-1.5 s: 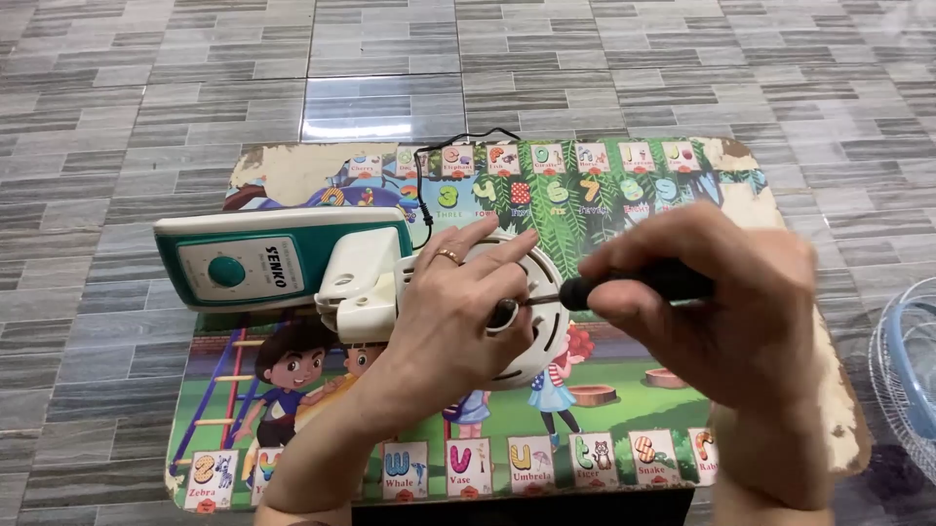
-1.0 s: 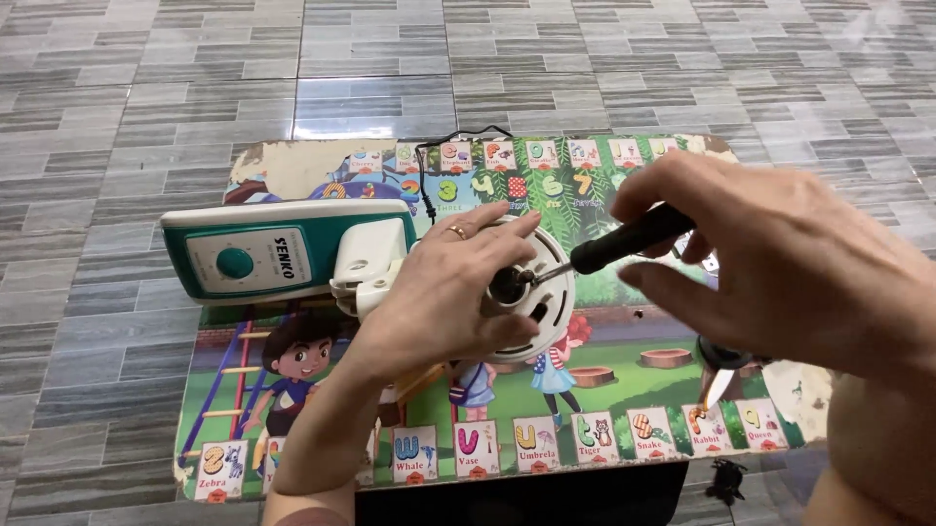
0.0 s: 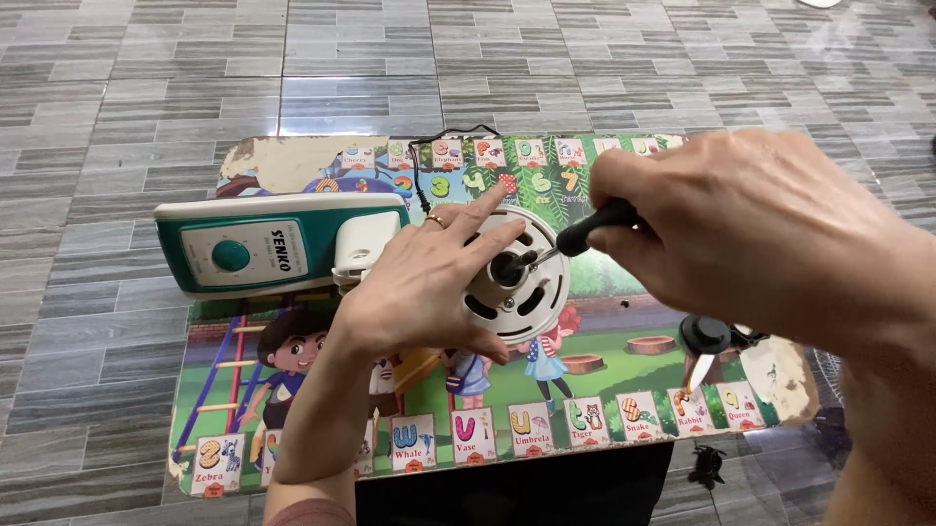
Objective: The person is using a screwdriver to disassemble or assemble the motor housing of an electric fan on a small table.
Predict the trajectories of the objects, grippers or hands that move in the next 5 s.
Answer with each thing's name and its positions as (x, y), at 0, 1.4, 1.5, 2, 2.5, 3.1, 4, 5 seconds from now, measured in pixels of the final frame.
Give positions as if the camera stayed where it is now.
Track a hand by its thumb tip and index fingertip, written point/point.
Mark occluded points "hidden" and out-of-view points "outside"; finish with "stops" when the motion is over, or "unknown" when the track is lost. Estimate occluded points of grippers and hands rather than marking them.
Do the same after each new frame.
black-handled screwdriver: (592, 229) (585, 233) (587, 227) (582, 236) (598, 240) (584, 235) (601, 239) (557, 252)
white and teal Senko fan body: (366, 256) (361, 259) (362, 261) (363, 258) (374, 257) (372, 255) (367, 263) (350, 277)
left hand: (494, 362)/(518, 223) (495, 363)/(519, 226) (498, 362)/(517, 223) (497, 362)/(520, 225) (504, 361)/(526, 225) (495, 359)/(526, 221) (479, 352)/(509, 208) (507, 357)/(437, 242)
right hand: (611, 227)/(644, 216) (613, 230)/(622, 197) (596, 218)/(628, 192) (607, 242)/(624, 203) (628, 235)/(639, 220) (580, 213)/(621, 213) (622, 251)/(634, 218) (530, 276)/(578, 267)

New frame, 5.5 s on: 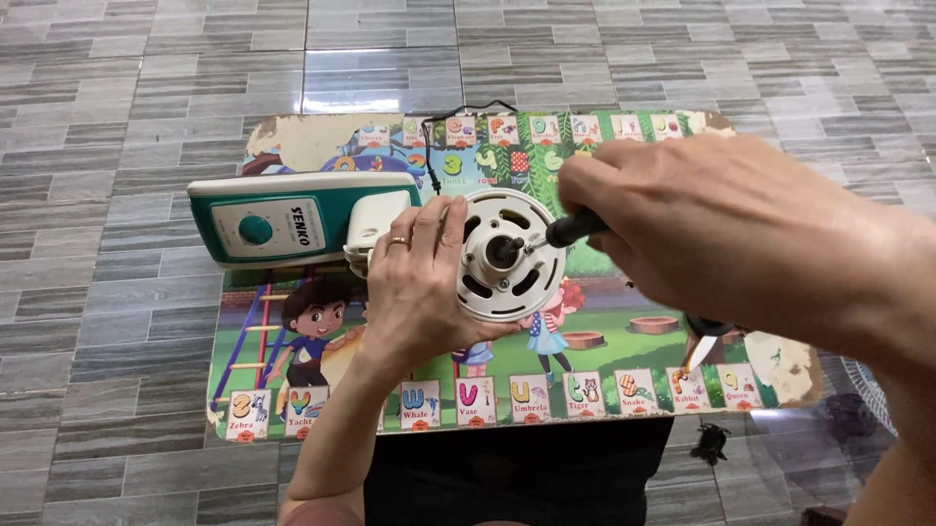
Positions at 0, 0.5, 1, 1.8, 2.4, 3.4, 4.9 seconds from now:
black-handled screwdriver: (575, 226) (581, 224) (578, 227) (599, 218) (672, 211) (552, 246) (593, 199)
white and teal Senko fan body: (373, 234) (373, 233) (371, 233) (369, 226) (352, 223) (374, 199) (379, 199)
left hand: (523, 316)/(457, 198) (525, 318)/(456, 200) (521, 320)/(458, 197) (513, 337)/(459, 191) (449, 218)/(458, 175) (458, 203)/(465, 168) (482, 203)/(481, 163)
right hand: (608, 216)/(622, 217) (623, 222)/(624, 215) (602, 234)/(629, 219) (580, 228)/(585, 207) (697, 198)/(686, 193) (526, 245)/(527, 236) (548, 214)/(555, 194)

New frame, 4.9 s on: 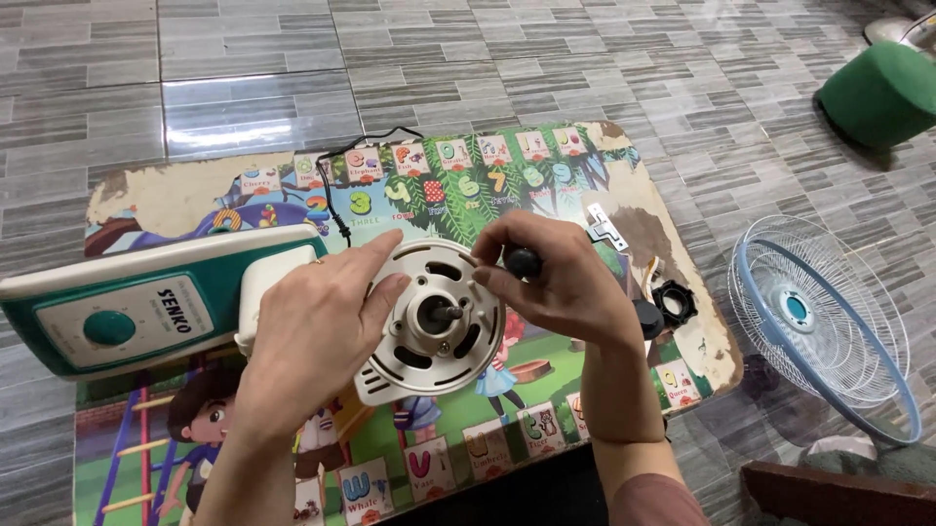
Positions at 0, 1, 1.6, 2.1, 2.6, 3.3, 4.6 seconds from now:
black-handled screwdriver: (522, 262) (535, 284) (539, 283) (477, 258) (481, 261) (561, 282) (509, 295)
white and teal Senko fan body: (271, 297) (269, 328) (272, 319) (251, 319) (264, 311) (260, 324) (253, 319)
left hand: (401, 279)/(392, 231) (404, 311)/(400, 260) (402, 301)/(414, 254) (424, 295)/(417, 249) (415, 308)/(424, 286) (420, 299)/(429, 278) (405, 295)/(417, 285)
right hand: (476, 281)/(482, 262) (492, 309)/(478, 299) (497, 304)/(480, 298) (436, 292)/(428, 298) (436, 308)/(439, 280) (697, 324)/(603, 265) (450, 307)/(431, 297)

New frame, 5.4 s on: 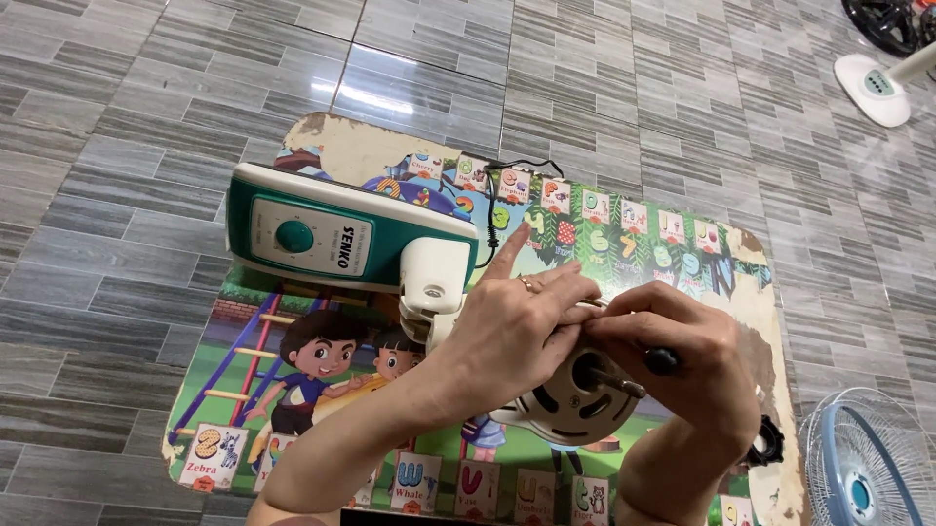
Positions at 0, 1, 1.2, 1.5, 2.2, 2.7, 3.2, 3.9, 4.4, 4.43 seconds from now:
black-handled screwdriver: (660, 359) (654, 359) (659, 353) (656, 352) (658, 355) (658, 353) (642, 367) (625, 340) (626, 351) (625, 351)
white and teal Senko fan body: (433, 289) (433, 284) (436, 287) (435, 288) (433, 285) (435, 288) (424, 301) (471, 312) (462, 297) (458, 295)
left hand: (574, 320)/(593, 298) (557, 337)/(587, 290) (554, 365)/(572, 306) (548, 408)/(584, 304) (554, 382)/(570, 306) (550, 380)/(583, 309) (563, 343)/(565, 345) (568, 342)/(592, 339) (560, 340)/(567, 339) (560, 340)/(565, 339)
right hand: (596, 349)/(591, 333) (597, 349)/(588, 339) (599, 350)/(589, 343) (595, 348)/(592, 333) (602, 350)/(591, 336) (605, 353)/(594, 338) (590, 362)/(584, 354) (585, 346)/(586, 341) (581, 348)/(579, 349) (581, 348)/(577, 350)

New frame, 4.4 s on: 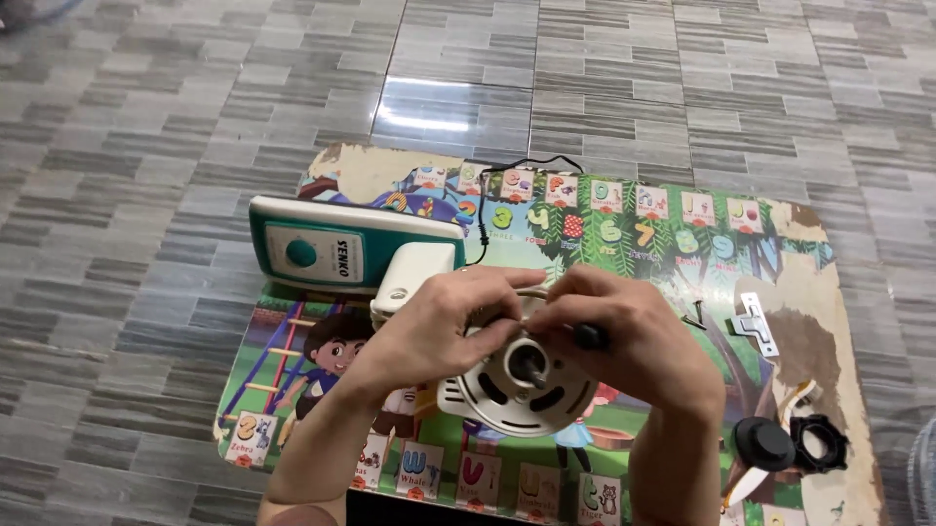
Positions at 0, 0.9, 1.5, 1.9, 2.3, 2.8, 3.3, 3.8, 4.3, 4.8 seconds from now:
black-handled screwdriver: (589, 336) (581, 341) (601, 343) (647, 374) (653, 384) (658, 396) (615, 402) (636, 513) (641, 475) (663, 442)
white and teal Senko fan body: (409, 288) (382, 295) (366, 304) (385, 312) (387, 314) (387, 312) (390, 322) (390, 376) (455, 401) (438, 396)
left hand: (516, 326)/(519, 325) (497, 319)/(506, 308) (435, 461)/(481, 295) (459, 441)/(484, 298) (461, 448)/(493, 296) (461, 454)/(489, 291) (424, 343)/(413, 289) (427, 411)/(437, 361) (463, 417)/(473, 389) (441, 388)/(455, 392)
right hand: (545, 335)/(536, 336) (544, 349)/(521, 333) (548, 353)/(548, 345) (599, 354)/(575, 341) (600, 363)/(580, 349) (627, 351)/(612, 339) (610, 352)/(595, 345) (634, 445)/(618, 430) (640, 418)/(631, 413) (664, 389)/(659, 388)

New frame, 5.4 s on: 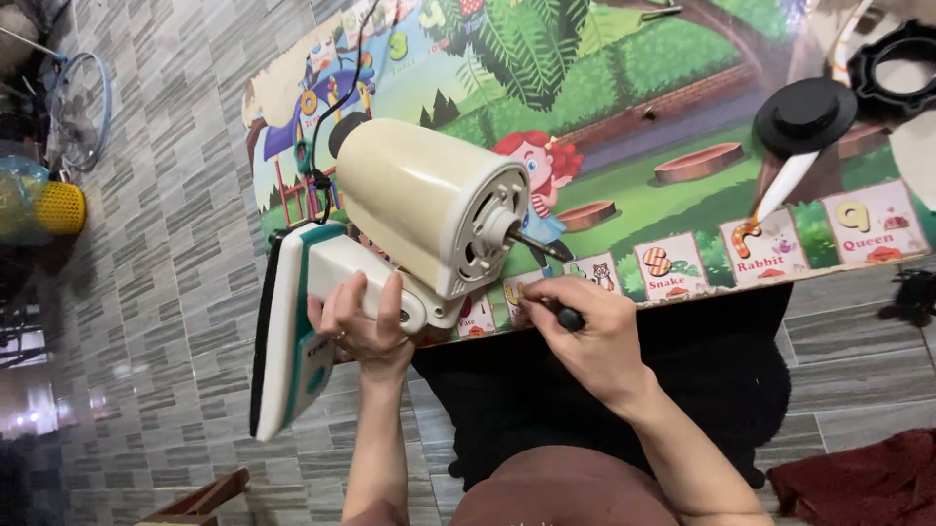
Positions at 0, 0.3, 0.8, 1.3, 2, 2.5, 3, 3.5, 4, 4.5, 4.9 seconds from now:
black-handled screwdriver: (567, 317) (566, 312) (564, 328) (568, 332) (688, 406) (673, 298) (586, 346) (569, 345) (558, 296) (509, 320) (583, 252)
small metal screw: (524, 298) (513, 299) (512, 316) (510, 332) (532, 334) hidden hidden hidden hidden hidden hidden
left hand: (422, 294)/(398, 275) (424, 298)/(404, 273) (510, 352)/(506, 336) (505, 340)/(508, 331) (531, 340)/(527, 332) (499, 332)/(506, 312) (539, 346)/(529, 310) (528, 343)/(520, 293) (395, 263)/(331, 176) (427, 327)/(385, 186) (464, 303)/(420, 187)
right hand: (526, 299)/(522, 299) (517, 307)/(518, 301) (515, 350)/(512, 340) (515, 349)/(526, 340) (718, 394)/(738, 371) (652, 333)/(639, 293) (570, 356)/(552, 330) (570, 354)/(555, 317) (530, 316)/(526, 293) (507, 335)/(497, 309) (549, 260)/(544, 250)

